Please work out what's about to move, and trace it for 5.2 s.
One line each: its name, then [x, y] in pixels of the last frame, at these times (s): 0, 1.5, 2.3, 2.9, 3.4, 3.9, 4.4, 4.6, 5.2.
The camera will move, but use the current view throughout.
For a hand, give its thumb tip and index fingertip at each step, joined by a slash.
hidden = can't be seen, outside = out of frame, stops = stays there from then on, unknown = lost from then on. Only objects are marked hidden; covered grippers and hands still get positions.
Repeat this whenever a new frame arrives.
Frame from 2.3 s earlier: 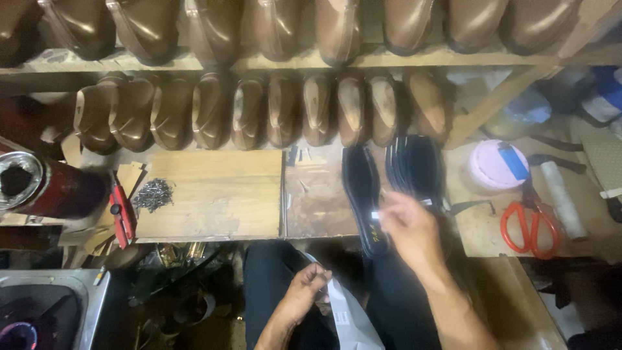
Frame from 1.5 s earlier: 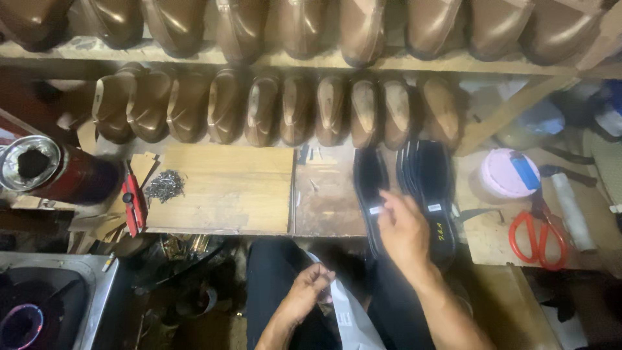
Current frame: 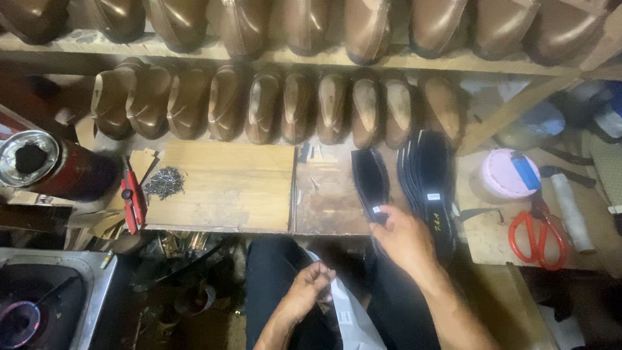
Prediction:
white sticker backing sheet: [354, 315] [359, 301] [352, 278] [338, 282] [346, 293] stops
black insole with yellow logo: [375, 202] [438, 195] [438, 195] [438, 195] [438, 195] [438, 195] [438, 195] hidden hidden
black insole with yellow logo: hidden [376, 200] [376, 200] [376, 200] [376, 200] [381, 200] [363, 203] [408, 182] [427, 191]
left hand: [333, 274]/[328, 279] [331, 265]/[327, 272] [335, 263]/[336, 266] [318, 264]/[319, 269] [325, 273]/[324, 277] stops
right hand: [372, 226]/[381, 207] [384, 269]/[386, 247] [356, 307]/[351, 292] [372, 274]/[372, 261] [386, 208]/[387, 186] [388, 207]/[384, 190] [367, 227]/[367, 205] [403, 211]/[406, 188] [372, 229]/[370, 216]

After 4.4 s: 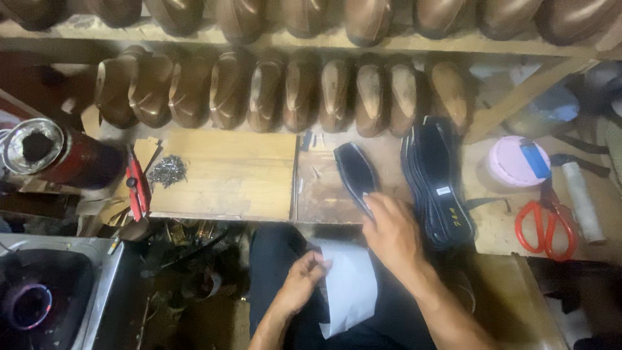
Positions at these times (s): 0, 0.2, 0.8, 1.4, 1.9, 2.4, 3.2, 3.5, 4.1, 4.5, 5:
stack of black insoles: [437, 186] [437, 186] [437, 186] [437, 186] [437, 186] [437, 186] [437, 186] [437, 186] [437, 186] [437, 186] [430, 169]
black insole with yellow logo: [365, 192] [412, 172] [431, 180] [431, 180] [431, 180] hidden hidden hidden hidden hidden hidden
black insole with yellow logo: hidden [367, 196] [367, 196] [368, 197] [367, 198] [407, 182] [380, 196] [375, 189] [378, 187] [382, 197] [368, 202]
right hand: [369, 217]/[369, 195] [406, 201]/[410, 178] [376, 219]/[374, 206] [372, 220]/[376, 197] [370, 233]/[369, 212] [430, 200]/[456, 173] [396, 209]/[402, 195] [375, 228]/[377, 209] [386, 229]/[381, 204] [399, 208]/[429, 175] [404, 198]/[418, 176]

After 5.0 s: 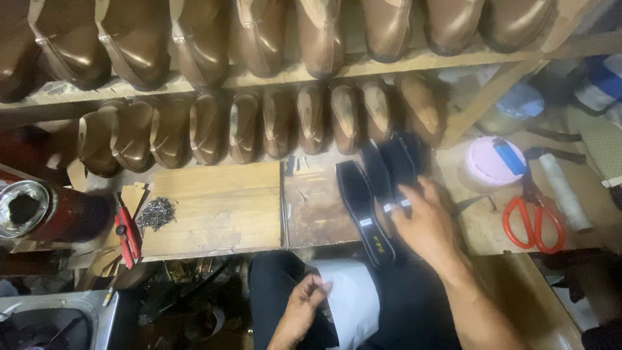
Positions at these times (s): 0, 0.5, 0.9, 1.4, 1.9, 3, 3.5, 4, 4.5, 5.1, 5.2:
white sticker backing sheet: [352, 300] [352, 300] [351, 303] [381, 305] [381, 305] [355, 317] [348, 320] [348, 322] [345, 321] [321, 232] [325, 204]
stack of black insoles: [408, 180] [407, 193] [407, 193] [405, 195] [394, 198] [362, 204] [385, 195] [360, 203] [353, 203] [448, 251] [528, 291]
left hand: [329, 286]/[329, 290] [330, 287]/[329, 289] [337, 288]/[332, 264] [363, 259]/[367, 266] [373, 253]/[378, 259] [348, 285]/[351, 285] [346, 290]/[351, 287] [340, 293]/[349, 289] [340, 289]/[347, 288] [338, 264]/[341, 259] [345, 261]/[348, 256]
right hand: [395, 208]/[405, 184] [394, 214]/[413, 180] [392, 214]/[409, 182] [391, 220]/[406, 188] [387, 226]/[404, 194] [376, 235]/[387, 184] [366, 227]/[376, 205] [378, 229]/[389, 190] [374, 234]/[380, 195] [445, 308]/[472, 277] outside/[538, 332]

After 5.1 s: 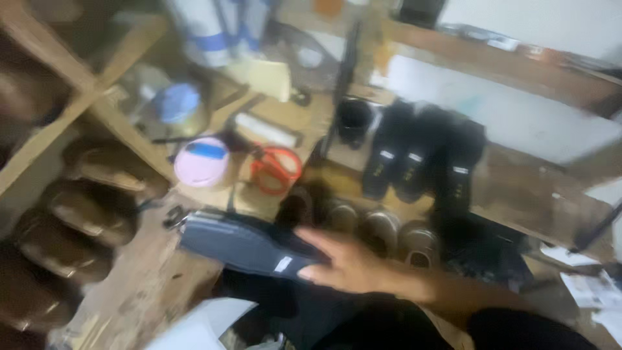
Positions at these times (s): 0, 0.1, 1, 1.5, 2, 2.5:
white sticker backing sheet: [202, 327] [175, 308] [179, 297] [213, 271] [287, 240] [305, 254]
stack of black insoles: [258, 250] [326, 205] [499, 188] stops
left hand: [251, 317]/[252, 308] [253, 308]/[253, 300] [216, 293]/[214, 278] [192, 272]/[189, 251] [278, 242]/[280, 221] [259, 271]/[255, 242]
right hand: [309, 274]/[304, 229] [361, 245]/[364, 210] [497, 243]/[470, 248] [347, 296]/[342, 272] [327, 264]/[319, 230] [353, 274]/[357, 260]

